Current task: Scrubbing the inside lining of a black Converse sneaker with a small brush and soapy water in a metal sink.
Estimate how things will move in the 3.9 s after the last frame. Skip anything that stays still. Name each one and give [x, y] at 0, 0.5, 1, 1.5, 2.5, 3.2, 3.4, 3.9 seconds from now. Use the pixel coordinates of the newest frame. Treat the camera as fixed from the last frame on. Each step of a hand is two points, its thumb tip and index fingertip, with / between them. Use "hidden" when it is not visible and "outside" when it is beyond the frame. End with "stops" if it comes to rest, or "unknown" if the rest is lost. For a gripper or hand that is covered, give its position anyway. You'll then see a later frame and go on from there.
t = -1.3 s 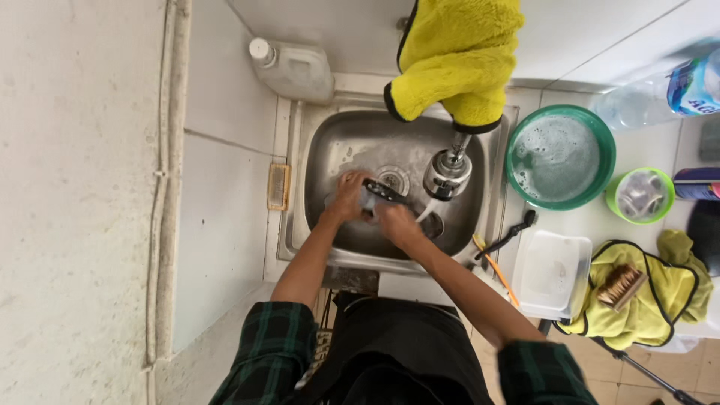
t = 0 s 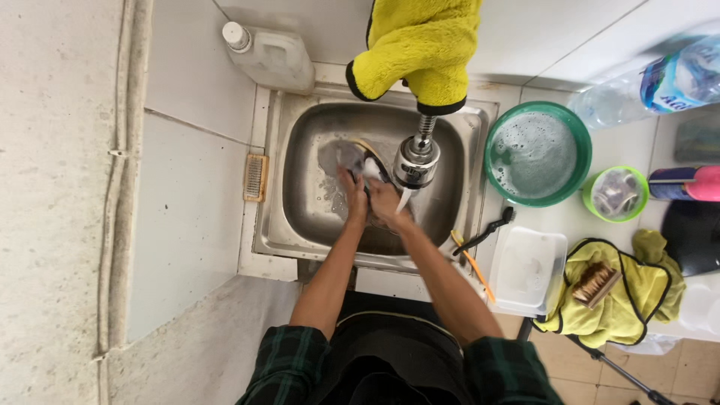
black Converse sneaker: [374, 174] [375, 176] [379, 191] [382, 182] [385, 192] [388, 188] [383, 189] [393, 182]
small teal scrubbing brush: hidden [399, 224] [412, 243] [403, 226] [390, 215] [377, 204] [376, 209] hidden
left hand: [359, 166]/[338, 158] [371, 161]/[342, 149] [383, 194]/[353, 190] [377, 193]/[361, 189] [372, 171]/[381, 161] [361, 174]/[373, 171] [365, 175]/[373, 169] [360, 173]/[377, 164]
right hand: [369, 188]/[362, 185] [377, 197]/[373, 202] [413, 241]/[401, 243] [392, 222]/[384, 226] [393, 213]/[405, 220] [380, 202]/[385, 215] [378, 207]/[382, 216] [371, 217]/[373, 222]

